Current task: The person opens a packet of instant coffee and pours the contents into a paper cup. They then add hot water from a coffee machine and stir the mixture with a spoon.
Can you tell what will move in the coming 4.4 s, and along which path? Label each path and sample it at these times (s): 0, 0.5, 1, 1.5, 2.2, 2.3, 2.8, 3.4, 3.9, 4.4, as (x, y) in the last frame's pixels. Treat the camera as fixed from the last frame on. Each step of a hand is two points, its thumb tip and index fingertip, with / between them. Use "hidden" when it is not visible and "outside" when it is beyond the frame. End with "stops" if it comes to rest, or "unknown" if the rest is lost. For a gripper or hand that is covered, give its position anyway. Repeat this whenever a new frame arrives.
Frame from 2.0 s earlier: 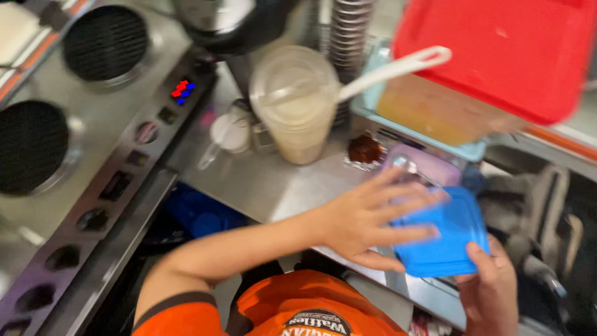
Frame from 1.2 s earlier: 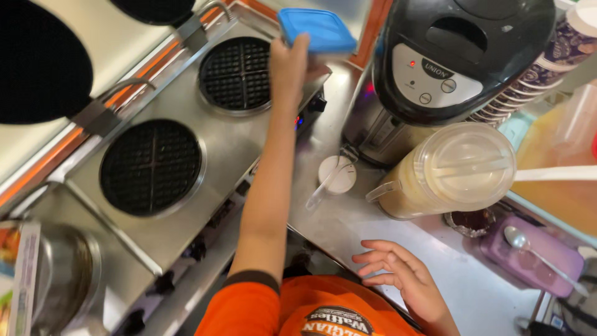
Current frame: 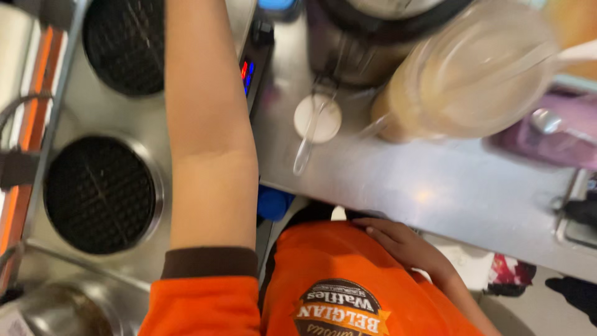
large container with red lid: (576, 33) (576, 33) (576, 33) (576, 33) outside outside outside outside (521, 236) (557, 257)
pale blue box lid: (585, 89) (585, 89) (585, 89) (585, 89) (585, 89) (585, 89) (585, 89) (585, 89) (585, 89) outside
right hand: (371, 232)/(357, 223) (366, 193)/(367, 181) (390, 237)/(382, 225) outside outside outside outside outside outside outside

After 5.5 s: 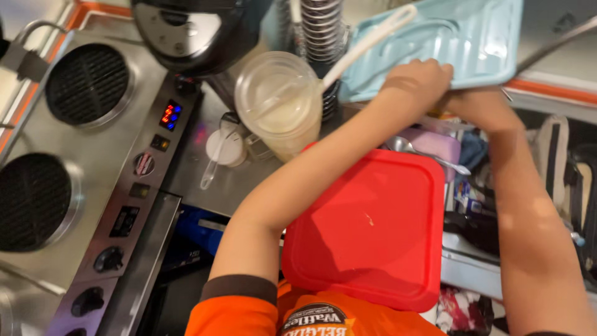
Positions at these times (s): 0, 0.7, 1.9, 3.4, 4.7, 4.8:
large container with red lid: (366, 227) (366, 227) (366, 227) (395, 216) (488, 33) (480, 39)
pale blue box lid: (431, 49) (412, 74) (354, 76) stops
yellow instant coffee packet: hidden (508, 125) (496, 108) (515, 265) (562, 84) (555, 88)
left hand: (430, 87)/(434, 79) (411, 110)/(418, 109) (397, 137)/(398, 124) (319, 206)/(304, 201) (388, 134)/(387, 117) (324, 169)/(321, 151)
right hand: (434, 102)/(440, 79) (506, 101)/(495, 105) (466, 116)/(472, 103) (493, 278)/(479, 250) outside/(572, 31) outside/(564, 44)

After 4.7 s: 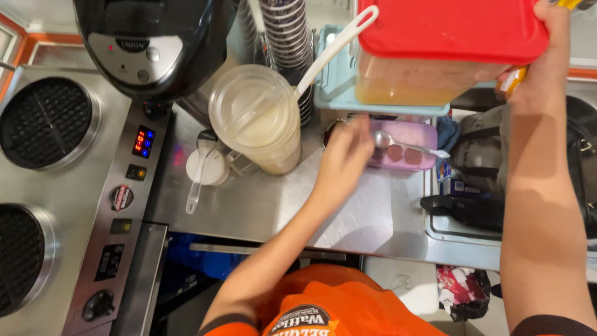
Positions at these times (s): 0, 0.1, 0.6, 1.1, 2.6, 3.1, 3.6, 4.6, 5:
large container with red lid: (446, 45) (437, 51) (375, 147) stops
clear lidded batter pitcher: (257, 117) (257, 117) (262, 124) (270, 128) (283, 134) stops
yellow instant coffee packet: (519, 73) (513, 77) (505, 140) (462, 210) (424, 232) (406, 220) (417, 241) (392, 250) (369, 276)
left hand: (368, 143)/(364, 126) (311, 187)/(305, 170) (271, 175)/(236, 142) (275, 176)/(241, 143) unknown
right hand: (545, 11)/(519, 23) (542, 21)/(514, 36) (534, 109)/(503, 108) (481, 192)/(451, 178) (414, 218)/(408, 208) (394, 206)/(388, 192) (408, 225)/(402, 202) (377, 241)/(385, 223) (377, 261)/(357, 261)

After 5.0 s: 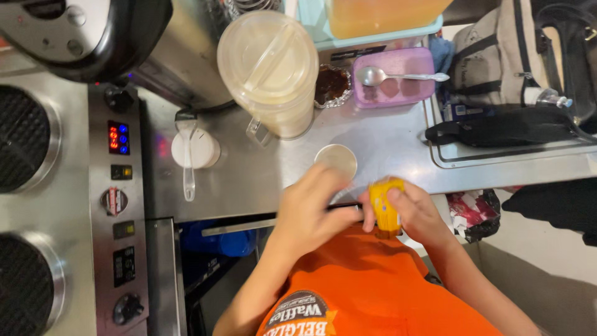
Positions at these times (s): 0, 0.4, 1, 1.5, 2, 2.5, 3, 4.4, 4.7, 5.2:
yellow instant coffee packet: (386, 207) (385, 219) (394, 232) (378, 222) (378, 229) (357, 223) (361, 231) (368, 218) (365, 224) (350, 161)
left hand: (350, 206)/(338, 190) (379, 225)/(371, 221) (386, 236)/(372, 228) (370, 205)/(368, 208) (357, 218)/(349, 212) (347, 221)/(344, 224) (351, 230)/(338, 229) (356, 206)/(355, 193) (289, 144)/(292, 162) (289, 158)/(299, 147)
right hand: (392, 190)/(370, 196) (389, 209)/(385, 210) (390, 206)/(384, 215) (369, 213)/(358, 181) (369, 208)/(366, 201) (362, 221)/(362, 219) (359, 214)/(356, 216) (371, 192)/(363, 196) (364, 195)/(358, 210) (363, 182)/(357, 162)

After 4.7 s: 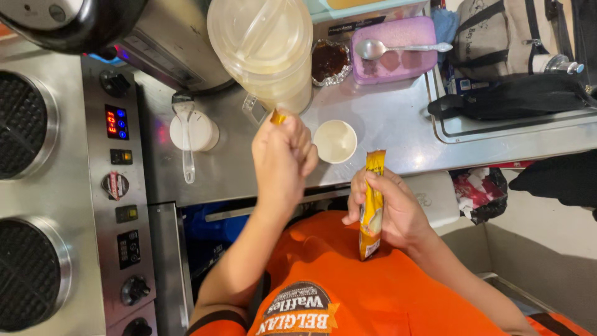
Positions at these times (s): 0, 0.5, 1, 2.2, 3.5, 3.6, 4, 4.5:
yellow instant coffee packet: (372, 203) (355, 142) (332, 140) (352, 139) (352, 139) (354, 139) (358, 141) (367, 136)
left hand: (292, 123)/(296, 141) (293, 140)/(303, 128) (288, 149)/(301, 142) (351, 152)/(346, 130) (336, 151)/(333, 131) (353, 153)/(347, 130) (362, 152)/(359, 134) (356, 146)/(358, 134)
right hand: (371, 174)/(364, 189) (368, 162)/(362, 143) (358, 137)/(356, 133) (364, 146)/(360, 134) (375, 146)/(376, 126) (373, 148)/(374, 130) (373, 149)/(373, 134) (383, 144)/(377, 124)

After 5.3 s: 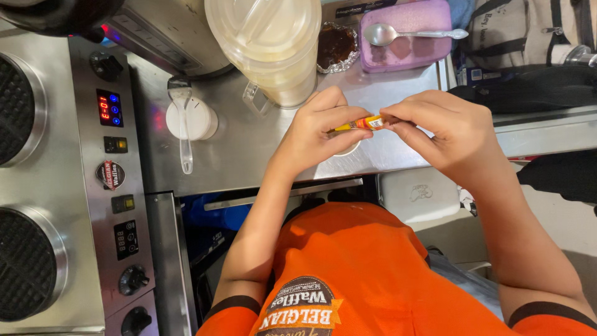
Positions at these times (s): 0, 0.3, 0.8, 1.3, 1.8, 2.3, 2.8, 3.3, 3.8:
yellow instant coffee packet: (364, 123) (367, 122) (363, 119) (360, 120) (371, 121) (364, 123) (365, 119) (376, 135) (377, 135)
left hand: (367, 138)/(367, 116) (365, 134)/(364, 118) (360, 132)/(360, 113) (361, 132)/(360, 112) (367, 131)/(363, 114) (356, 133)/(355, 116) (328, 131)/(330, 112) (313, 147)/(325, 123) (321, 150)/(333, 118)
right hand: (393, 123)/(389, 109) (390, 127)/(383, 107) (388, 124)/(382, 103) (383, 125)/(379, 106) (386, 124)/(383, 107) (390, 125)/(387, 108) (408, 123)/(405, 109) (427, 145)/(428, 137) (427, 147)/(426, 138)

